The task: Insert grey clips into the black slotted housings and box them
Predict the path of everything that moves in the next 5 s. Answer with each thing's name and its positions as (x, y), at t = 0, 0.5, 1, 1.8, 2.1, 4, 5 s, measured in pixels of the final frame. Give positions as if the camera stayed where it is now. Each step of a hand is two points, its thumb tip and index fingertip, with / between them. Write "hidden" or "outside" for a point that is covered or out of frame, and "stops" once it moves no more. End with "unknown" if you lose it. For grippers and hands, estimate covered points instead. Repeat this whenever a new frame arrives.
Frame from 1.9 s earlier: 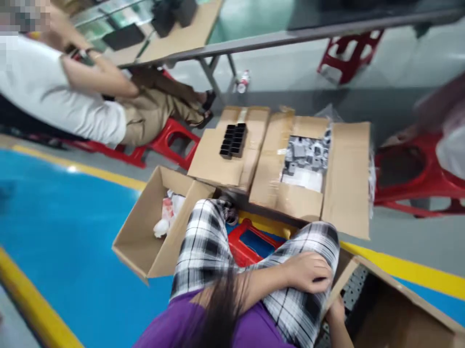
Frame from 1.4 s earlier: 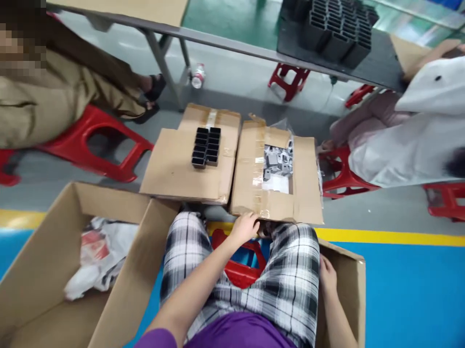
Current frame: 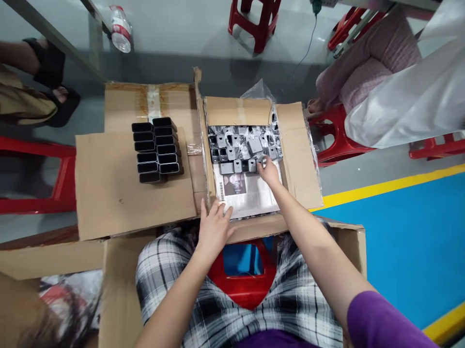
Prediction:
open cardboard box of grey parts: (247, 166) (246, 165) (247, 165) (272, 170) stops
row of dark grey plastic housings: (238, 166) (238, 166) (247, 168) (257, 166) (258, 167) (258, 163) (270, 168)
left hand: (232, 225)/(232, 209) (236, 227)/(236, 210) (238, 225)/(237, 211) (254, 183)/(252, 177) (246, 195)/(242, 190) (238, 160)/(238, 161) (264, 183)/(254, 164)
right hand: (261, 165)/(264, 157) (224, 173)/(221, 172) (233, 177)/(230, 169) (256, 174)/(254, 173) (261, 172)/(259, 175) (245, 170)/(267, 154) (270, 176)/(269, 161)

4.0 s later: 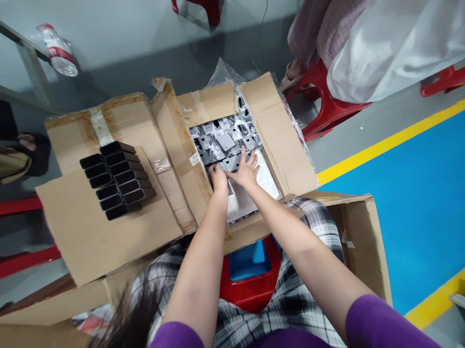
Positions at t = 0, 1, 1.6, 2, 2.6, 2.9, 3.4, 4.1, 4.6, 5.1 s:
row of dark grey plastic housings: (231, 164) (246, 165) (286, 185) outside outside hidden hidden hidden hidden hidden
left hand: (215, 163)/(217, 163) (249, 180)/(234, 162) (262, 198)/(252, 176) outside outside outside outside outside outside outside
right hand: (225, 172)/(244, 148) (255, 170)/(251, 152) (279, 193)/(267, 171) outside outside outside outside outside unknown

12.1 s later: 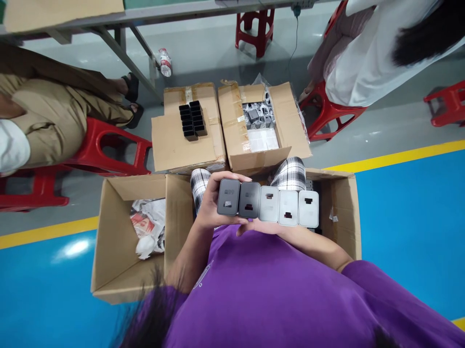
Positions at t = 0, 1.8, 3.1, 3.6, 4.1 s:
row of dark grey plastic housings: (269, 204) (266, 197) hidden (317, 190) hidden
left hand: (246, 228)/(235, 181) (214, 173)/(229, 172) (257, 212)/(234, 162) (279, 228)/(277, 152) unknown
right hand: (232, 227)/(217, 204) (250, 214)/(245, 165) unknown

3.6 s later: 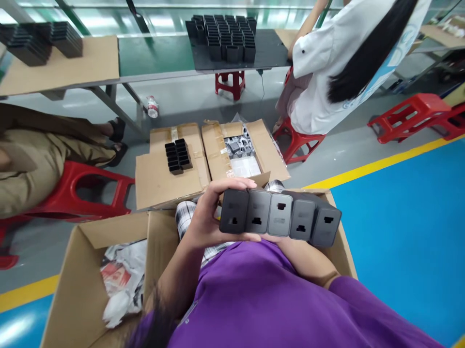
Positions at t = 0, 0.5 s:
row of dark grey plastic housings: (280, 216) (421, 182)
left hand: (258, 253)/(245, 191) (334, 219)/(362, 108)

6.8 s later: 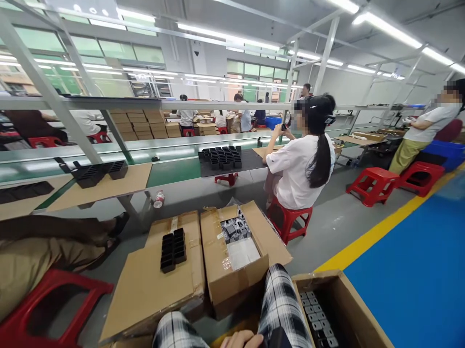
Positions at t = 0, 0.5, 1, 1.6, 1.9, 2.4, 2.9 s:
row of dark grey plastic housings: hidden hidden outside (258, 330) (252, 339) outside outside

